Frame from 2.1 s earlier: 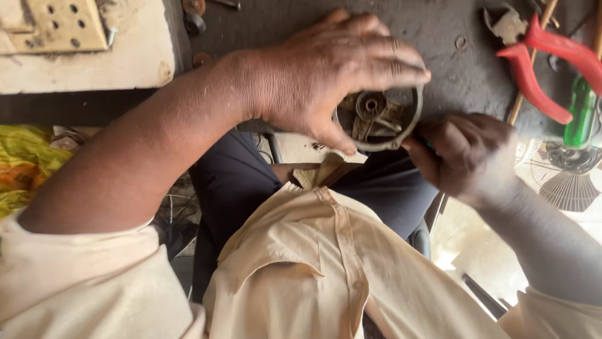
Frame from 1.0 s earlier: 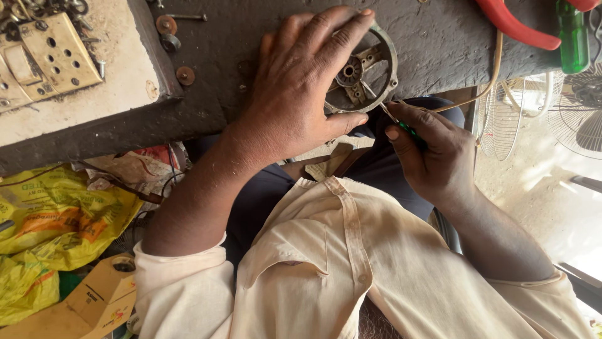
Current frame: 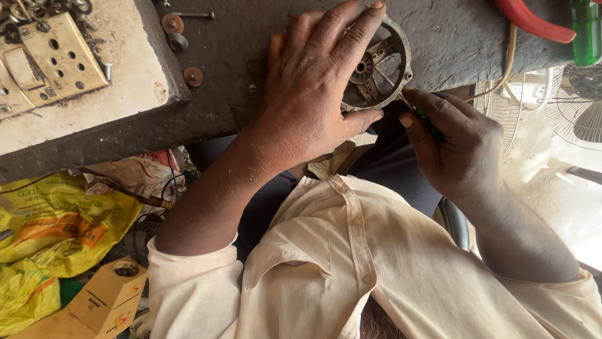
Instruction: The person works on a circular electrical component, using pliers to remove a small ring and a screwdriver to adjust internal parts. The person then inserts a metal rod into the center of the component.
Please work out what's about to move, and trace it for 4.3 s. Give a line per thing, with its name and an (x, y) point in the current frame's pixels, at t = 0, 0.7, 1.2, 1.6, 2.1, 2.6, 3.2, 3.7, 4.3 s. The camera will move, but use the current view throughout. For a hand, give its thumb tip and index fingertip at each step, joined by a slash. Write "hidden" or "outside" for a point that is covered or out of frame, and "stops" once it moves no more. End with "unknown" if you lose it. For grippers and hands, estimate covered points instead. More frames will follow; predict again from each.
small green-handled screwdriver: (412, 108) (413, 106) (396, 94) (394, 95) (394, 92) (412, 101) (394, 88) (393, 80) (405, 103)
left hand: (373, 122)/(376, 7) (374, 118)/(381, 6) (375, 118)/(385, 4) (372, 116)/(381, 5) (375, 114)/(384, 7) (375, 108)/(380, 0) (377, 111)/(382, 9) (378, 107)/(380, 13) (375, 106)/(379, 3)
right hand: (405, 115)/(409, 90) (404, 110)/(407, 91) (396, 110)/(399, 89) (393, 106)/(400, 94) (390, 107)/(396, 94) (394, 98)/(403, 96) (394, 99)/(396, 94) (395, 97)/(397, 81) (395, 104)/(401, 92)

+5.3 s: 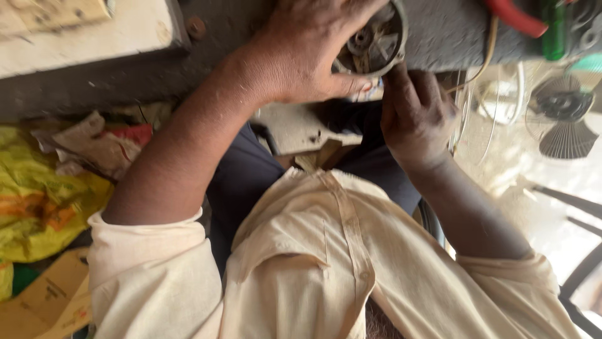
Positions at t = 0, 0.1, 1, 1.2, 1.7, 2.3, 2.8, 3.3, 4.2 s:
round metal motor end cover: (363, 33) (362, 33) (370, 54) (372, 60) (369, 70) (370, 74) (375, 74) (377, 68) (374, 67)
small green-handled screwdriver: (389, 61) (393, 59) (424, 87) (418, 94) (400, 101) (396, 109) (406, 110) (408, 104) (398, 104)
small dark toothed retaining ring: (358, 36) (358, 36) (364, 57) (366, 63) (365, 80) hidden hidden hidden hidden
small metal bushing: (358, 36) (357, 36) (363, 55) (364, 60) (361, 72) hidden hidden hidden hidden
right hand: (393, 78)/(394, 58) (395, 78)/(403, 64) (404, 97)/(417, 81) (397, 92)/(414, 87) (396, 110)/(409, 99) (394, 110)/(397, 99) (406, 111)/(406, 102) (402, 102)/(407, 99) (396, 105)/(404, 102)

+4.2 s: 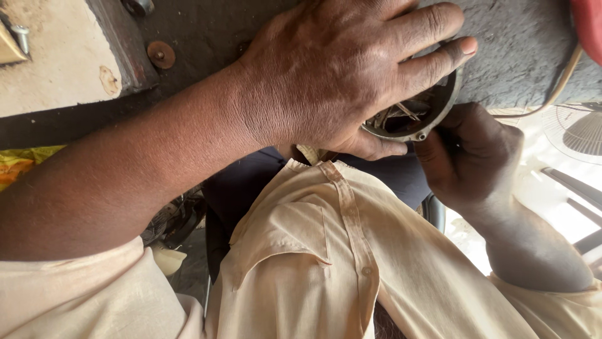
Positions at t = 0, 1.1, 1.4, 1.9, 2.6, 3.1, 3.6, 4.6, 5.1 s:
round metal motor end cover: (404, 86) (427, 68) (439, 64) (425, 52) (447, 40) (447, 43) (462, 32) (447, 27) (445, 28)
small green-handled screwdriver: (423, 122) (466, 142) (532, 151) (566, 8) outside stops
small metal bushing: hidden hidden hidden (423, 51) (444, 34) hidden hidden hidden hidden
left hand: (390, 150)/(454, 49) (423, 150)/(477, 10) (435, 143)/(486, 9) (404, 133)/outside (430, 107)/outside (424, 45)/outside (419, 39)/outside (418, 34)/outside (419, 41)/outside
right hand: (421, 124)/(431, 122) (450, 152)/(464, 133) (511, 157)/(533, 142) (567, 26)/outside (448, 57)/(475, 43) (441, 52)/(468, 34) (455, 36)/outside (428, 40)/(453, 19) (425, 42)/(455, 17)

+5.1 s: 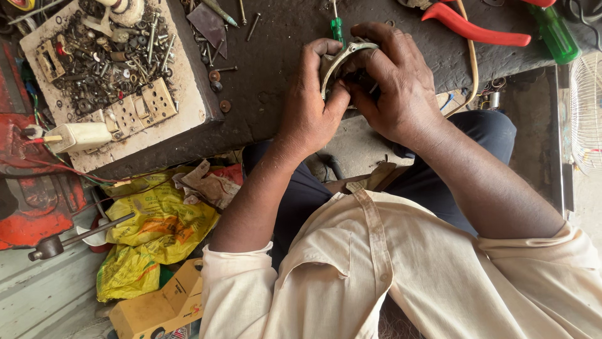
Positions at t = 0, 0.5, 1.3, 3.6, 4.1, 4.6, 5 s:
round metal motor end cover: (355, 73) (353, 76) (351, 73) (337, 76) (338, 73) (321, 79) (321, 79)
motor rotor with metal shaft: hidden hidden hidden hidden hidden outside (412, 138)
left hand: (343, 84)/(337, 45) (342, 78)/(336, 50) (339, 77)/(331, 49) (308, 65)/(298, 37) (306, 52)/(289, 25) (496, 46)/outside (408, 122)/(416, 98)

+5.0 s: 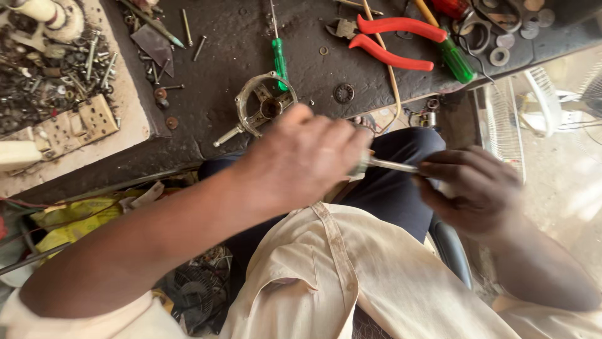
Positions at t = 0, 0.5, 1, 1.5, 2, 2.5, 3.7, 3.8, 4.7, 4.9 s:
round metal motor end cover: (268, 105) (268, 105) (268, 105) (285, 107) (302, 102) (299, 102) (295, 98) (296, 98) (303, 97) (304, 96)
small dark toothed retaining ring: (343, 93) (343, 93) (343, 93) hidden hidden hidden (333, 96) (334, 98) (247, 120) (253, 117)
red-handled cutting pliers: (367, 35) (367, 35) (333, 50) (296, 66) stops
motor rotor with metal shaft: (360, 162) (361, 113) (362, 56) outside stops
small metal bushing: hidden hidden hidden (248, 142) (232, 129) hidden (244, 122) (244, 123) hidden hidden
right hand: (417, 172)/(429, 167) (462, 174)/(469, 161) (380, 182)/(384, 166) (260, 150)/(253, 139) (249, 138)/(234, 131) (247, 132)/(238, 133) (325, 109)/(316, 90) (325, 106)/(320, 92) (245, 135)/(229, 133) (250, 134)/(238, 131)

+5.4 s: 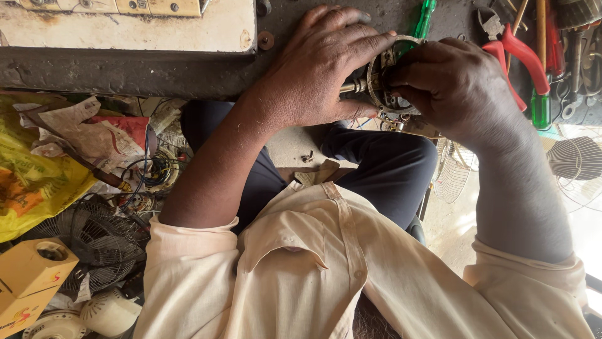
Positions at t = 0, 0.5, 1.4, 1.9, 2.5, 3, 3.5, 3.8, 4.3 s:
round metal motor end cover: (403, 76) (403, 77) (405, 76) (403, 78) (393, 73) stops
small dark toothed retaining ring: (392, 78) (396, 80) (405, 74) (403, 81) hidden hidden hidden hidden hidden
left hand: (372, 119)/(388, 31) (372, 122)/(389, 31) (392, 74)/(403, 27) (393, 74)/(397, 30) (394, 69)/(389, 33) (395, 72)/(385, 41) (396, 71)/(380, 54) (397, 66)/(380, 55) (388, 79)/(383, 51)
right hand: (394, 92)/(392, 81) (395, 96)/(398, 69) (394, 94)/(410, 52) (407, 104)/(418, 79) (406, 120)/(401, 93) (405, 122)/(396, 94) (411, 109)/(402, 98) (414, 110)/(400, 100) (417, 123)/(397, 94)

